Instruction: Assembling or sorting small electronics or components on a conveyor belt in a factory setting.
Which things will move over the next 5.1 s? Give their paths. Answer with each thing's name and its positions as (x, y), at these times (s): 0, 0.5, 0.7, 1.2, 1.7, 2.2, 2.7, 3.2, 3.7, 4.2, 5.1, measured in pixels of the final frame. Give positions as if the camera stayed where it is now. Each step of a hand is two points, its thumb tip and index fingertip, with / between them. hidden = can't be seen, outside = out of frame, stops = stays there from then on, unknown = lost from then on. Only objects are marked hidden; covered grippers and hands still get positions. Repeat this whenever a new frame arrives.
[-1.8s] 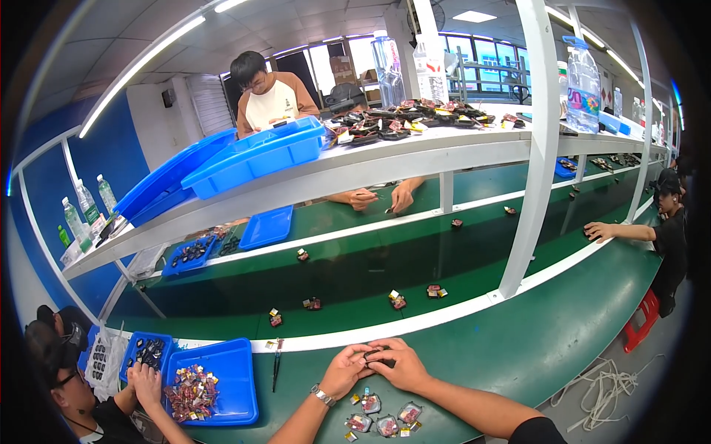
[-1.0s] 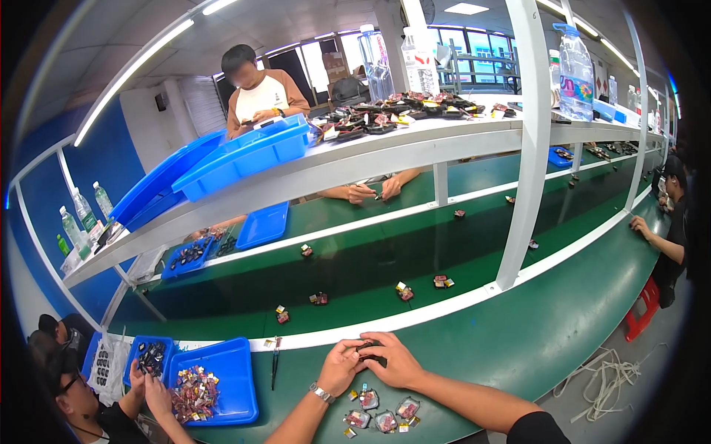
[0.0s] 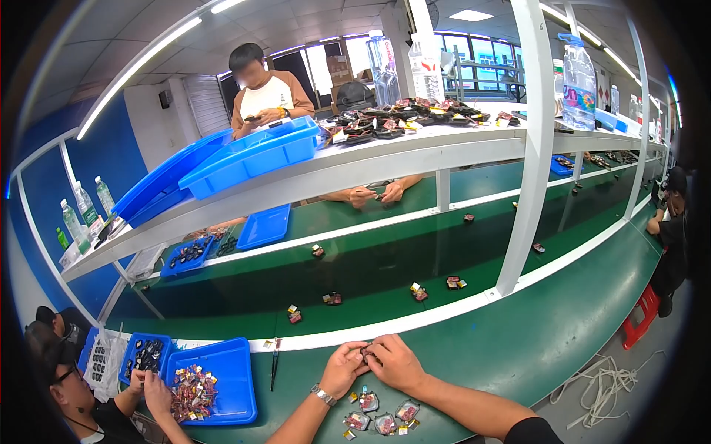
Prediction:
small black module with red circuit board and battery: (366, 354) (373, 354) (377, 357) (398, 299) stops
small black module with red circuit board and battery: (419, 293) (419, 293) (419, 293) (419, 293) (419, 293) (405, 302) (351, 360) (356, 348) (360, 351) (365, 349) (377, 352)
left hand: (361, 355)/(365, 345) (364, 353)/(364, 347) (365, 355)/(366, 350) (355, 349)/(356, 340) (360, 352)/(363, 350) (364, 346)/(369, 342) (365, 357)/(377, 357) (364, 356)/(369, 344) stops
right hand: (371, 358)/(371, 352) (371, 355)/(370, 347) (372, 354)/(371, 345) (396, 296)/(397, 292) (439, 297)/(456, 279) (456, 282)/(464, 268) (387, 366)/(372, 344) (375, 359)/(373, 348) (380, 361)/(372, 352) (381, 360)/(378, 353) (375, 361)/(373, 357)

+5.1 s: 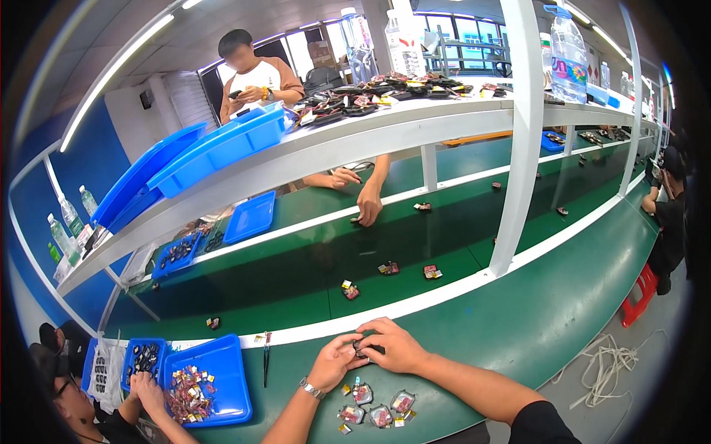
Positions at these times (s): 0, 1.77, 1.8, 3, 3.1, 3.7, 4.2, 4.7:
small black module with red circuit board and battery: (360, 349) (360, 346) (359, 346) (356, 346) (357, 348) (362, 353) (355, 306) (363, 303)
small black module with red circuit board and battery: (389, 269) (389, 269) (389, 269) (389, 269) (389, 269) (389, 269) (389, 269) (446, 249)
left hand: (354, 349)/(360, 337) (349, 345)/(354, 335) (350, 345)/(354, 335) (352, 347)/(355, 338) (352, 346)/(357, 337) (354, 346)/(357, 340) (334, 336)/(331, 326) (340, 338)/(342, 332)
right hand: (367, 351)/(364, 347) (365, 348)/(362, 341) (365, 348)/(363, 342) (362, 352)/(360, 345) (361, 352)/(361, 345) (362, 350)/(361, 342) (359, 294)/(365, 290) (448, 258)/(462, 247)

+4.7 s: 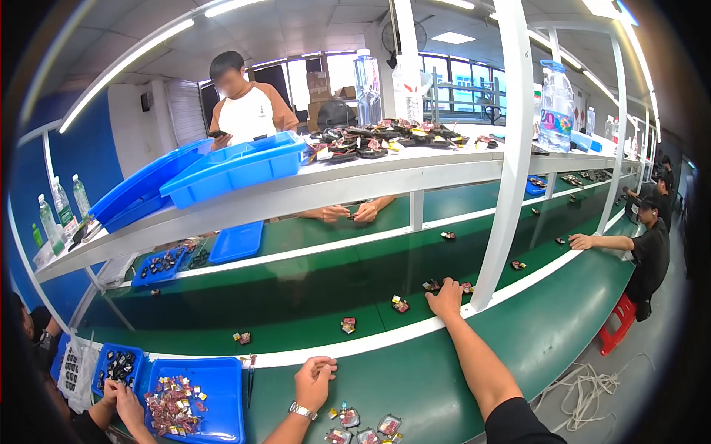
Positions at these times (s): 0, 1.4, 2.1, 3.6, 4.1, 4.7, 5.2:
small black module with red circuit board and battery: (432, 285) (357, 409) (351, 395) (355, 391) (357, 389) (354, 386) (369, 385)
left hand: (327, 366)/(328, 360) (338, 365)/(345, 356) (346, 374)/(351, 361) (344, 375)/(349, 363) stops
right hand: (431, 294)/(445, 285) (362, 378)/(347, 367) (358, 378)/(355, 373) (353, 381)/(348, 375) stops

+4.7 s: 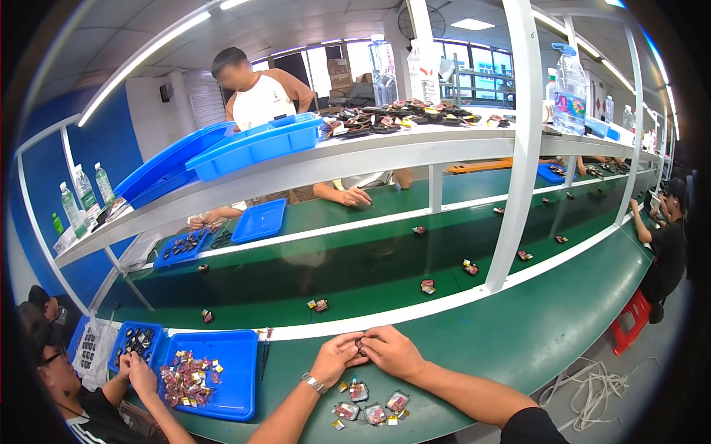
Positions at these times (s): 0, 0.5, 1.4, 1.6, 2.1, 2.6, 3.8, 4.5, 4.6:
small black module with red circuit board and battery: (428, 286) (428, 286) (428, 286) (428, 286) (428, 286) (459, 275) (469, 269) stops
small black module with red circuit board and battery: (361, 347) (382, 348) (390, 299) (389, 291) (410, 280) stops
small black module with red circuit board and battery: (471, 268) (471, 268) (464, 243) (413, 301) (392, 341) (352, 356) (345, 342) (350, 345) (350, 345)
left hand: (357, 346)/(363, 335) (355, 345)/(358, 337) (373, 302)/(373, 298) (372, 291)/(372, 285) (374, 325)/(381, 325) (343, 348)/(353, 348) (339, 342)/(343, 331) (348, 354)/(352, 336) (347, 355)/(352, 337)
right hand: (367, 349)/(367, 343) (364, 352)/(361, 342) (460, 258)/(464, 242) (416, 313)/(411, 294) (396, 349)/(383, 321) (454, 285)/(459, 266) (358, 349)/(354, 342) (354, 352)/(355, 349) (355, 353)/(354, 349)

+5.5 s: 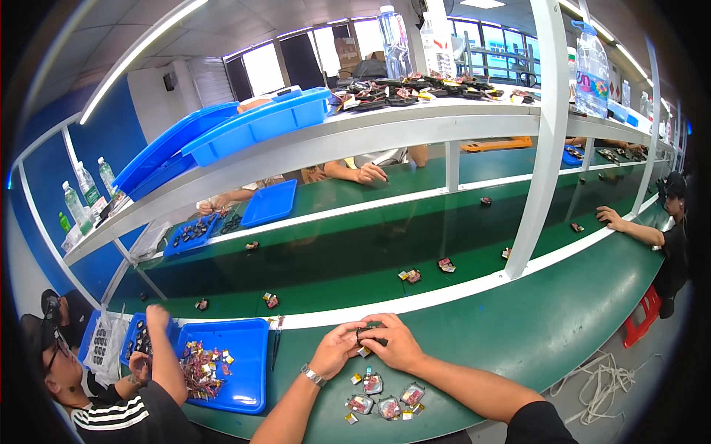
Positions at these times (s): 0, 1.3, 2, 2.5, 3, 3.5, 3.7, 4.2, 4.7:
small black module with red circuit board and battery: (366, 336) (369, 334) (386, 334) (374, 281) (379, 287) stops
small black module with red circuit board and battery: (411, 275) (411, 275) (411, 275) (450, 268) (402, 313) (341, 354) (349, 351) (354, 350) (360, 347)
left hand: (357, 336)/(364, 324) (357, 334)/(360, 323) (356, 322)/(358, 317) (359, 278)/(360, 276) (352, 314)/(361, 312) (348, 334)/(356, 326) (356, 337)/(363, 329) (358, 346)/(364, 331) (353, 340)/(360, 331)
right hand: (365, 342)/(362, 335) (370, 335)/(367, 328) (370, 339)/(364, 325) (433, 279)/(449, 264) (400, 316)/(396, 288) (369, 347)/(356, 339) (369, 347)/(369, 344) (367, 347)/(365, 343) (365, 347)/(363, 342)

